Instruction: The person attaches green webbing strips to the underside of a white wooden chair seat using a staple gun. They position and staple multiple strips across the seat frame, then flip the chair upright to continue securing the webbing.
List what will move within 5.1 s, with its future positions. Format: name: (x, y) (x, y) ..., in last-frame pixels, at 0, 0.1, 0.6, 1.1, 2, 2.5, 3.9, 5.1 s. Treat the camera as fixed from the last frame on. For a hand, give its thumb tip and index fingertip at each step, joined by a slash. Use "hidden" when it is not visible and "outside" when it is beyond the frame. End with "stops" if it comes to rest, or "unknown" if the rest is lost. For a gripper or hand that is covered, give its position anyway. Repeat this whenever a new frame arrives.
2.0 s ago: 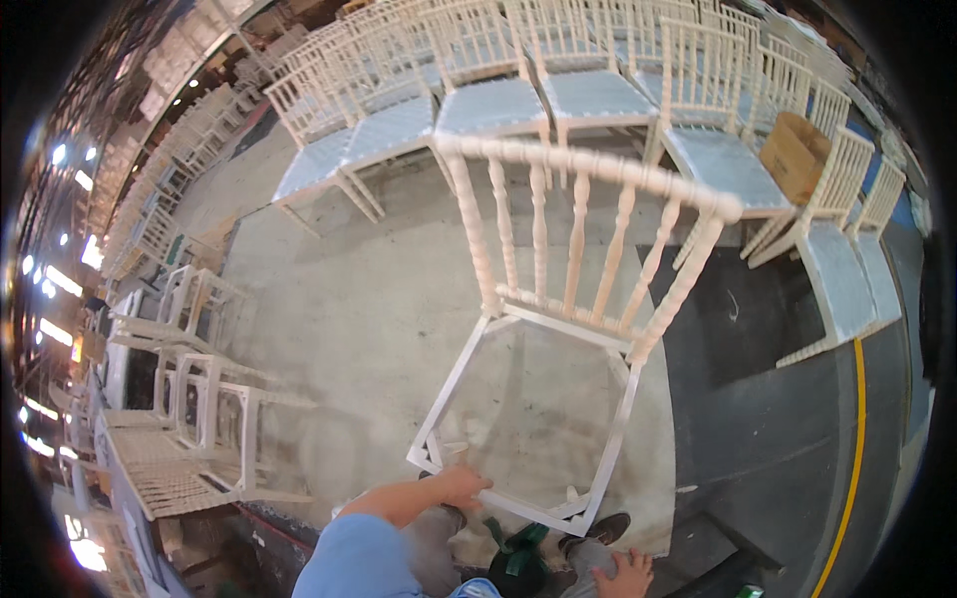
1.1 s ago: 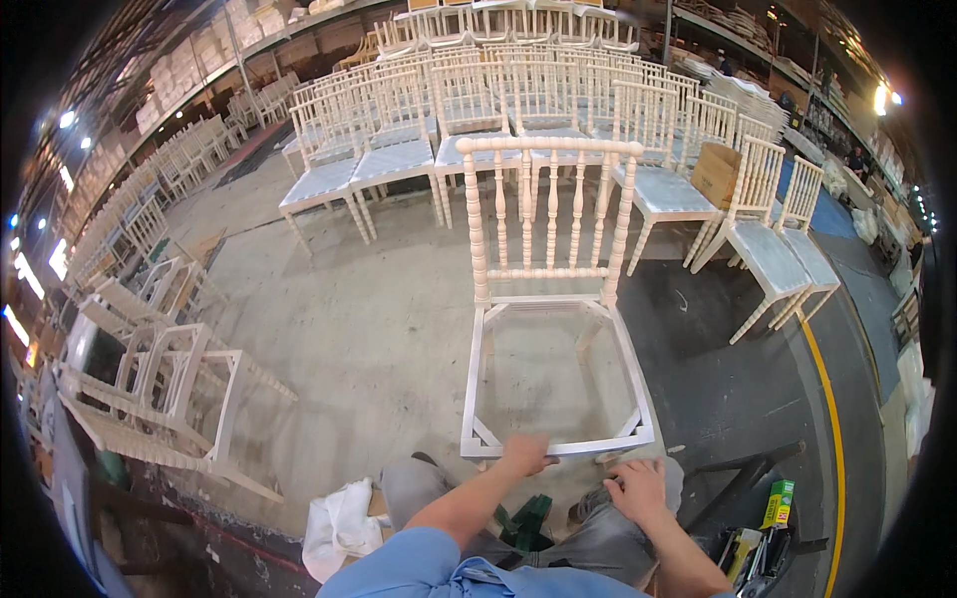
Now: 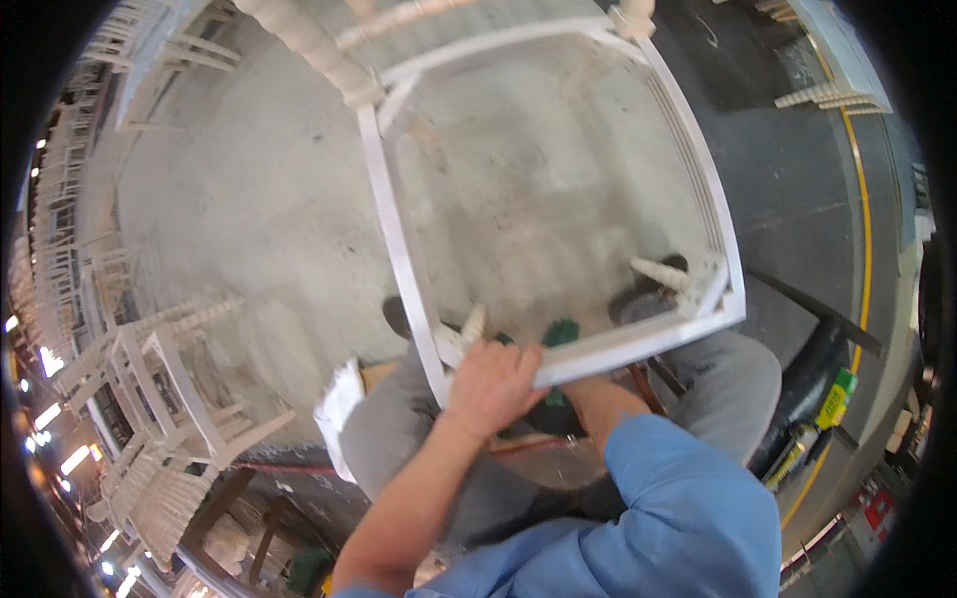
white wooden chair frame: (531, 135) (521, 109) (511, 39) (505, 43) (433, 70) (440, 81) (467, 107) (467, 107)
long green webbing strap: (556, 366) (552, 352) (549, 403) (583, 464) (539, 369) (560, 349) (501, 473) (459, 528)
left hand: (540, 387)/(533, 349) (550, 392)/(532, 357) (542, 356)/(514, 339) (550, 337)/(531, 300) (531, 339)/(514, 335) (565, 373)/(553, 369) (399, 551)/(418, 477) outside
right hand: (531, 383)/(535, 372) (522, 394)/(524, 382) (539, 447)/(546, 430) (581, 496)/(579, 478) (573, 340)/(574, 331) (586, 332)/(597, 334) (571, 487)/(565, 448) (583, 501)/(572, 482)

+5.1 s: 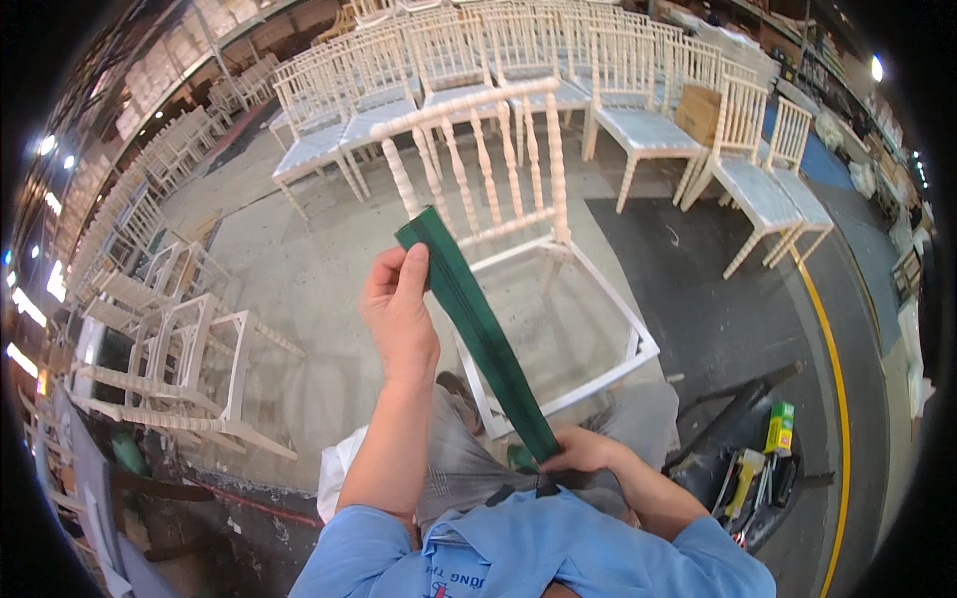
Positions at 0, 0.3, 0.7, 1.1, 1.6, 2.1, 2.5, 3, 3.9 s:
long green webbing strap: (478, 332) (538, 387) (530, 390) (522, 391) (523, 367) (503, 337) (493, 334) (496, 338) (502, 353)
left hand: (425, 251)/(429, 257) (532, 369)/(533, 372) (513, 371)/(515, 370) (512, 374)/(514, 373) (517, 356)/(510, 346) (468, 300)/(457, 293) (482, 301)/(463, 284) (479, 302)/(464, 284) (468, 295)/(459, 275)
right hand: (542, 467)/(535, 457) (553, 370)/(543, 357) (537, 367)/(538, 355) (536, 376)/(531, 362) (536, 347)/(533, 338) (488, 284)/(491, 283) (472, 279)/(475, 281) (472, 281)/(476, 281) (727, 412)/(727, 414)

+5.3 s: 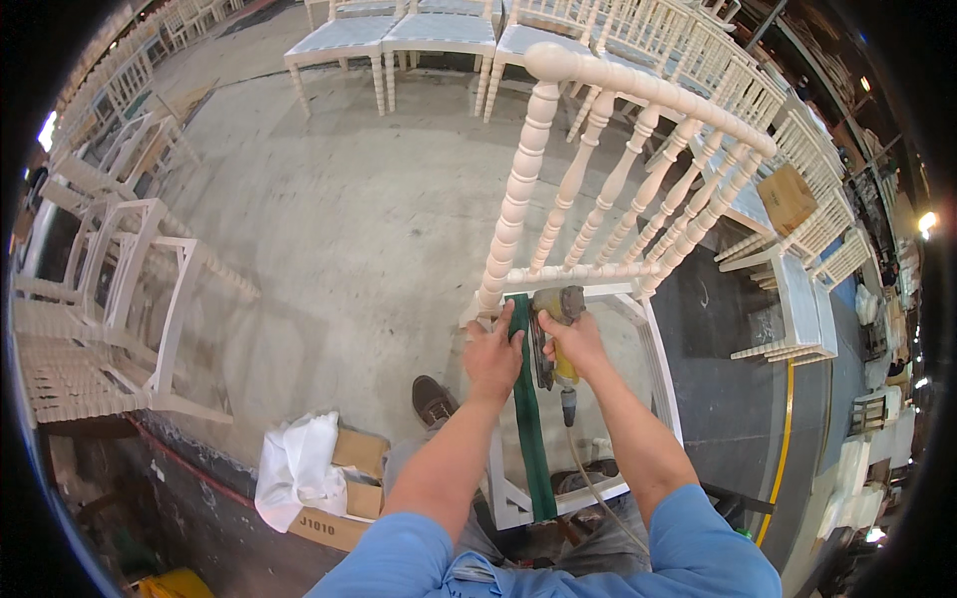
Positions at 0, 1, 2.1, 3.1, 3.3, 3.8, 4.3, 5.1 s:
long green webbing strap: (528, 411) (528, 417) (526, 407) (563, 444) (528, 446) (541, 421) (545, 418) (549, 406)
yellow pneumatic staple gun: (558, 332) (539, 326) (615, 369) (693, 573) stops
left hand: (520, 336)/(511, 303) (509, 331)/(511, 311) (501, 329)/(504, 312) (545, 459)/(560, 469) (524, 495)/(535, 504) (538, 461)/(547, 462) (539, 497)/(542, 503) (536, 477)/(553, 444)
right hand: (539, 312)/(542, 321) (521, 311)/(529, 324) (602, 346)/(602, 344) (704, 553)/(695, 557) (710, 556)/(718, 554) (692, 510)/(692, 500) (523, 479)/(520, 477) (544, 456)/(524, 473)

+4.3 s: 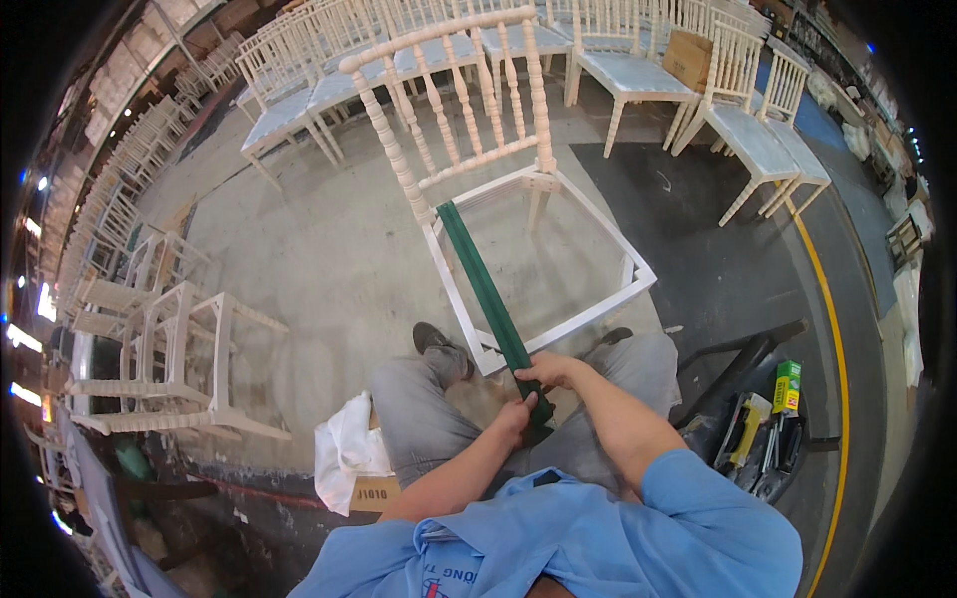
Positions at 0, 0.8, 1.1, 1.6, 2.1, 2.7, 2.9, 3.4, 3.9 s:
long green webbing strap: (489, 302) (477, 285) (462, 282) (477, 298) (465, 340) (460, 332) (466, 328) (470, 294) (474, 292)
left hand: (536, 390)/(546, 399) (519, 368)/(517, 329) (513, 374)/(508, 335) (450, 325)/(451, 324) (491, 363)/(493, 368) (489, 355)/(498, 374) (486, 350)/(494, 368) (494, 321)/(501, 334) (492, 329)/(495, 339)
right hand: (510, 374)/(514, 379) (535, 357)/(525, 381) (516, 355)/(496, 361) (516, 342)/(504, 347) (515, 376)/(510, 381) (494, 322)/(486, 331) (499, 327)/(488, 334) (564, 376)/(565, 378) (737, 442)/(741, 438)

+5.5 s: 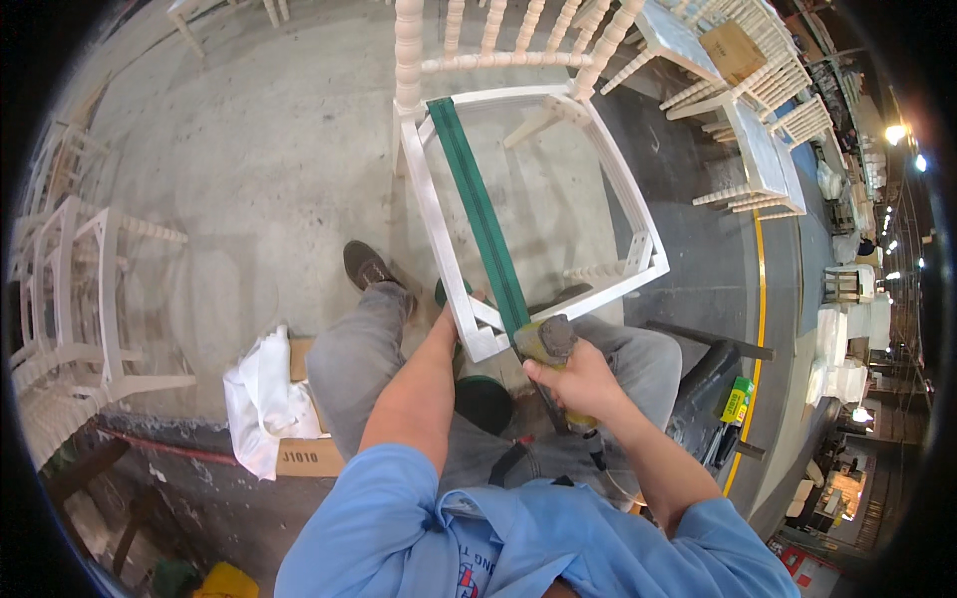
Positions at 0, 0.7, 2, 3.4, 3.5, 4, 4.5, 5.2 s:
long green webbing strap: (481, 217) (460, 234) (484, 242) (487, 286) (490, 279) (492, 283) (495, 294) (505, 344)
yellow pneumatic staple gun: (556, 366) (640, 380) (570, 353) (697, 447) stops
red-handled scissors: (691, 482) (691, 482) (691, 482) (691, 482) (688, 487) (688, 509) (637, 362) (633, 326)
left hand: (496, 278)/(477, 271) (505, 344)/(483, 316) (498, 280)/(509, 290) (475, 316)/(482, 300) (482, 316)/(488, 302) (480, 306)/(487, 309) (492, 300)/(502, 299) (496, 314)/(503, 295)
right hand: (529, 363)/(538, 351) (625, 364)/(619, 363) (534, 339)/(545, 337) (683, 446)/(678, 450) (681, 481)/(683, 482) (678, 509)/(681, 497) (614, 367)/(621, 328) (597, 320)/(600, 293)

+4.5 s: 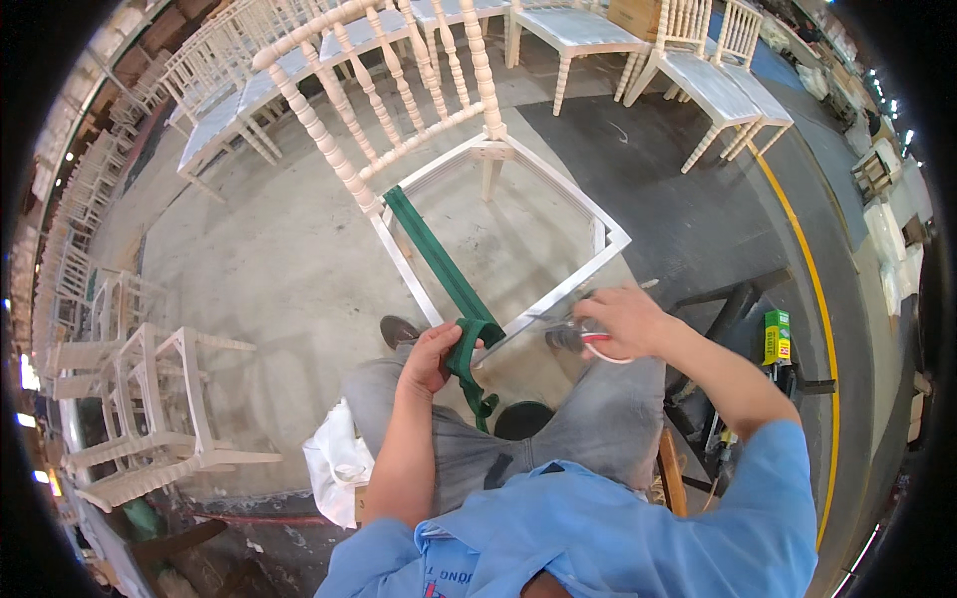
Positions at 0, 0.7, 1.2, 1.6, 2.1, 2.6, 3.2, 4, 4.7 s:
white wooden chair frame: (437, 167) (437, 167) (441, 174) (445, 176) (435, 200) stops
long green webbing strap: (464, 321) (464, 352) (534, 342) (515, 364) (489, 386) (446, 246) (535, 321) (531, 342) (516, 280)
red-handled scissors: (568, 332) (561, 304) (766, 443) (749, 445) stops
left hand: (459, 326)/(475, 324) (445, 331)/(450, 316) (525, 336)/(529, 319) (503, 355)/(505, 348) (486, 389)/(486, 378) (377, 136)/(367, 108) (542, 338)/(541, 321) (524, 319)/(518, 317) (465, 207)/(464, 211)
right hand: (588, 351)/(582, 314) (560, 315)/(552, 290) (749, 439)/(766, 441) (740, 450)/(753, 444) (767, 408)/(776, 399) (499, 380)/(485, 355) (549, 310)/(542, 314) (543, 307)/(540, 296) (542, 339)/(542, 310)

